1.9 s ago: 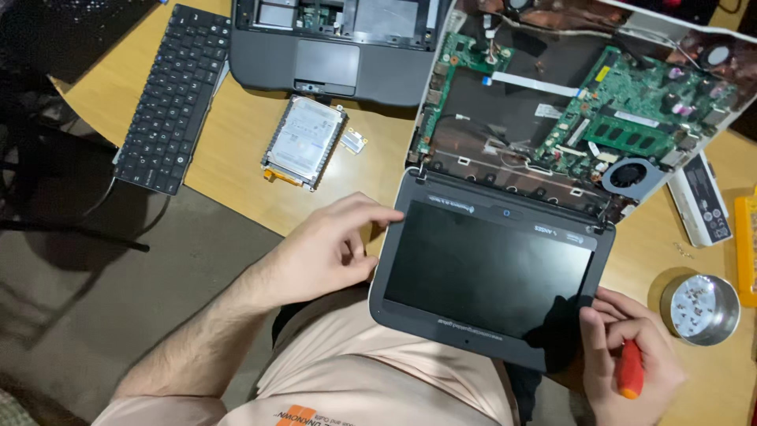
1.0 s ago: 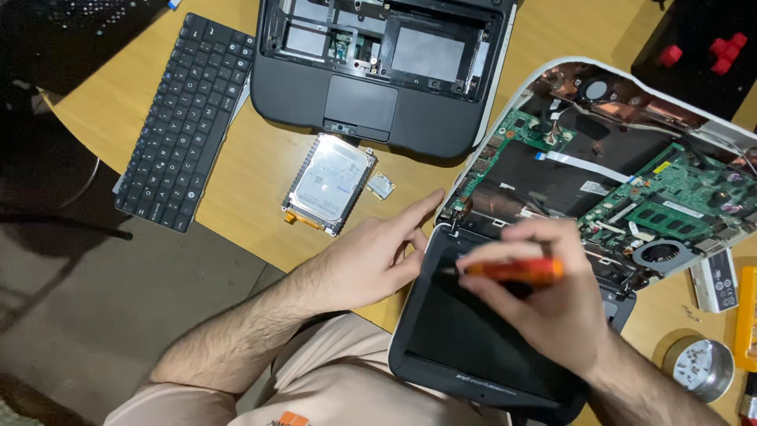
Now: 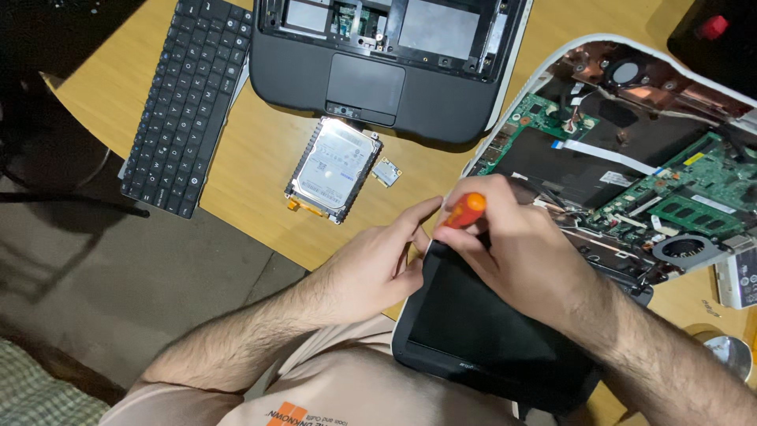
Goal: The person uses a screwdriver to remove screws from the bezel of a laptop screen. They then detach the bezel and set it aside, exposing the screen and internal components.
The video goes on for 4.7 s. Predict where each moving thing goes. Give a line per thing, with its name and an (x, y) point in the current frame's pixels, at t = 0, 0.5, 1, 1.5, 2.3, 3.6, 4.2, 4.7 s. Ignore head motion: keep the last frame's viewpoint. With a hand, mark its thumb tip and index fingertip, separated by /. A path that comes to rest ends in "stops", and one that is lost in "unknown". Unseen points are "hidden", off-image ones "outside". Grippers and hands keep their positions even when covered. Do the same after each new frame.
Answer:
small laptop with exposed motherboard: (558, 243) (559, 244) (558, 243) (555, 244) (556, 245) (546, 250) (526, 231) (543, 242)
red and orange screwdriver: (462, 214) (459, 206) (454, 237) (455, 225) (437, 190) outside (565, 419) (544, 413)
left hand: (415, 270)/(441, 202) (412, 269)/(447, 203) (416, 271)/(439, 205) (409, 273)/(444, 206) (413, 276)/(419, 191) (436, 284)/(438, 298) (509, 344)/(494, 356) (512, 351)/(524, 328)
right hand: (442, 236)/(454, 201) (437, 232)/(455, 195) (430, 252)/(435, 240) (430, 248)/(447, 219) (416, 218)/(434, 201) (546, 410)/(562, 381) (525, 397)/(555, 361) (528, 386)/(546, 380)

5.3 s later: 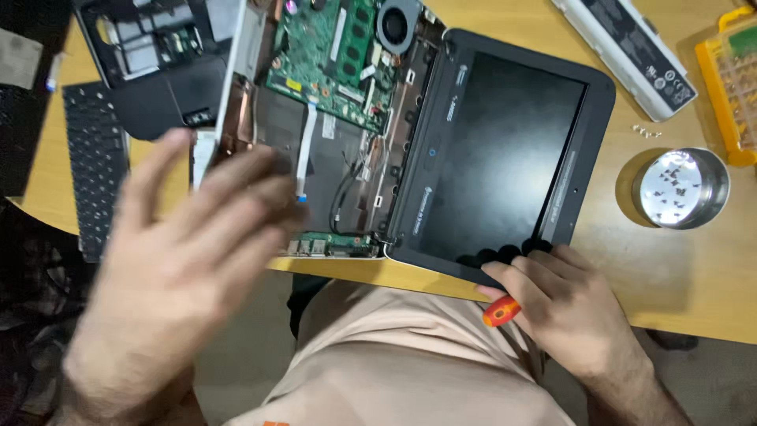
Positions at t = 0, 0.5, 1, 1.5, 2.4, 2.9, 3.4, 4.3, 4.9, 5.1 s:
small laptop with exposed motherboard: (414, 147) (389, 158) (395, 185) (391, 197) (413, 216) stops
red and orange screwdriver: (503, 310) (516, 296) (539, 243) (543, 239) (599, 211) (597, 220) (585, 219) (643, 208) (621, 196) (622, 196)
left hand: (293, 220)/(305, 213) (221, 301)/(234, 290) outside/(405, 424) (246, 321)/(238, 291) (493, 167)/(544, 167) (524, 187)/(563, 148) (534, 192)/(556, 153) (556, 157)/(557, 157) (551, 159)/(550, 163) (549, 159)/(552, 165)
right hand: (480, 287)/(491, 267) (500, 283)/(501, 254) (526, 222)/(514, 196) (523, 217)/(517, 183) (562, 204)/(547, 184) (566, 207)/(553, 190) (554, 212)/(545, 183) (655, 194)/(580, 207) (592, 182)/(613, 184) (586, 186)/(613, 185)

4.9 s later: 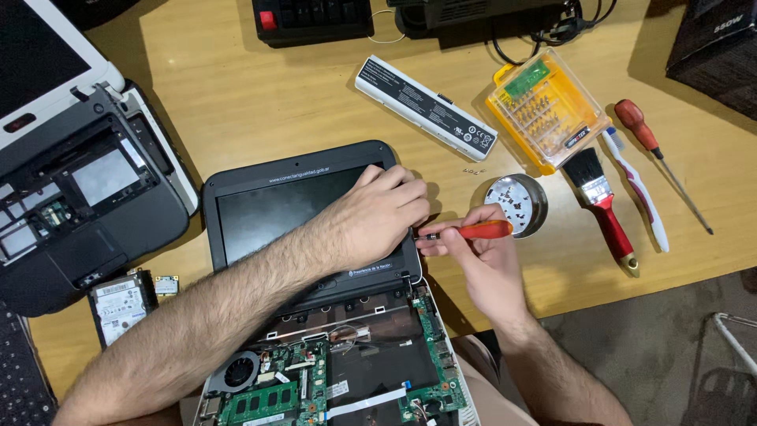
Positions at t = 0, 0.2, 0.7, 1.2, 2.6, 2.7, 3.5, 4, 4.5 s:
red and orange screwdriver: (471, 232) (471, 232) (463, 233) (472, 223) (465, 231) (470, 232) (465, 235) (456, 221) (472, 240)
right hand: (446, 228)/(464, 222) (443, 233)/(464, 224) (432, 239)/(454, 225) (446, 233)/(457, 220) (433, 244)/(444, 237) (437, 242)/(453, 229) (432, 243)/(456, 228) (426, 240)/(444, 222) (445, 244)/(467, 231)

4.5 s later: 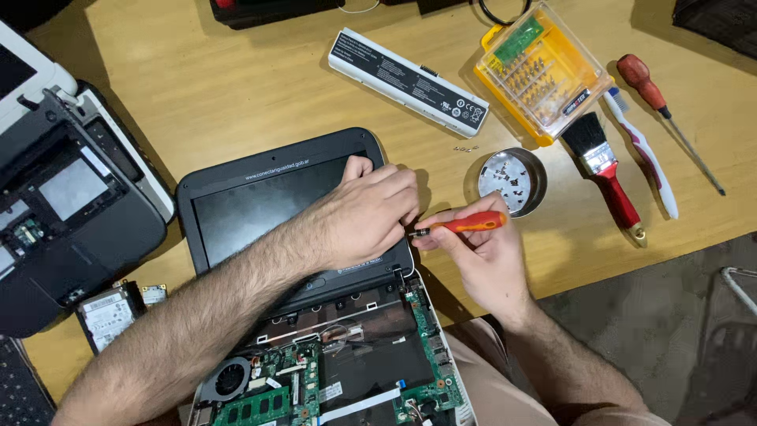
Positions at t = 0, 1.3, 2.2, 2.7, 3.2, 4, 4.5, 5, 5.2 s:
red and orange screwdriver: (465, 224) (419, 247) (471, 241) (467, 264) (460, 276) (446, 296) stops
left hand: (400, 216)/(401, 221) (400, 223)/(399, 222) (397, 227)/(396, 230) (398, 233)/(400, 231) (395, 230)/(399, 230) (389, 236)/(395, 232) (335, 255)/(349, 232) (282, 321)/(259, 290) (281, 321)/(261, 288)
right hand: (437, 230)/(459, 214) (413, 253)/(414, 246) (439, 251)/(452, 237) (427, 274)/(453, 258) (420, 291)/(443, 270) (409, 305)/(432, 290) (408, 311)/(435, 294) (405, 318)/(431, 294) (408, 314)/(408, 298)

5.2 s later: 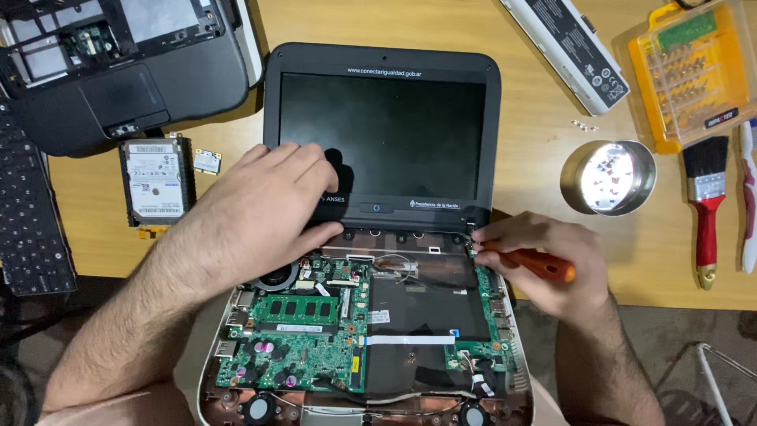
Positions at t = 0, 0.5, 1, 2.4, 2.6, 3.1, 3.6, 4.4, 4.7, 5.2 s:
red and orange screwdriver: (530, 260) (523, 272) (516, 271) (495, 255) (495, 251) (487, 247) (462, 215) (516, 193) (521, 210) (521, 212)
left hand: (337, 232)/(327, 192) (241, 205)/(239, 186) (261, 217)/(254, 166) (260, 220)/(258, 167) (266, 231)/(263, 179) (266, 231)/(260, 176) (255, 232)/(261, 168) (261, 229)/(268, 165) (263, 223)/(274, 158) (260, 204)/(261, 136)
right hand: (479, 268)/(489, 251) (493, 273)/(485, 256) (480, 275)/(460, 248) (470, 249)/(483, 241) (473, 251)/(488, 243) (465, 254)/(475, 252) (456, 238)/(452, 208) (517, 187)/(499, 164) (528, 188)/(504, 152) (544, 185)/(507, 153)

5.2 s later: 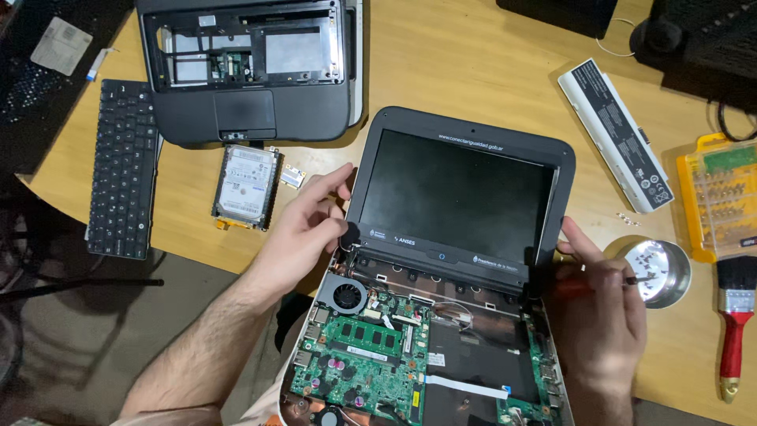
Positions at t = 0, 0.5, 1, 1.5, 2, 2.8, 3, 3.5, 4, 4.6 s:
small laptop with exposed motherboard: (438, 276) (437, 276) (439, 277) (436, 278) (438, 278) (437, 275) (439, 276) (453, 243) (458, 219) (460, 208)
red and orange screwdriver: (582, 285) (591, 281) (593, 276) (594, 276) (547, 253) (608, 239) (595, 285) (618, 261) (620, 241) (623, 240)
left hand: (340, 226)/(354, 167) (355, 205)/(364, 145) (350, 198)/(361, 186) (361, 248)/(364, 181) (384, 264)/(371, 227) (380, 263)/(371, 230) (376, 263)/(373, 232) (390, 228)/(384, 201) (394, 201)/(389, 172) (392, 183)/(389, 155)
right hand: (610, 265)/(574, 229) (622, 263)/(597, 287) (614, 257)/(568, 222) (649, 268)/(595, 249) (540, 267)/(529, 213) (590, 241)/(578, 274) (550, 285)/(551, 267) (552, 257)/(596, 278) (559, 232)/(591, 251) (562, 238)/(596, 259)

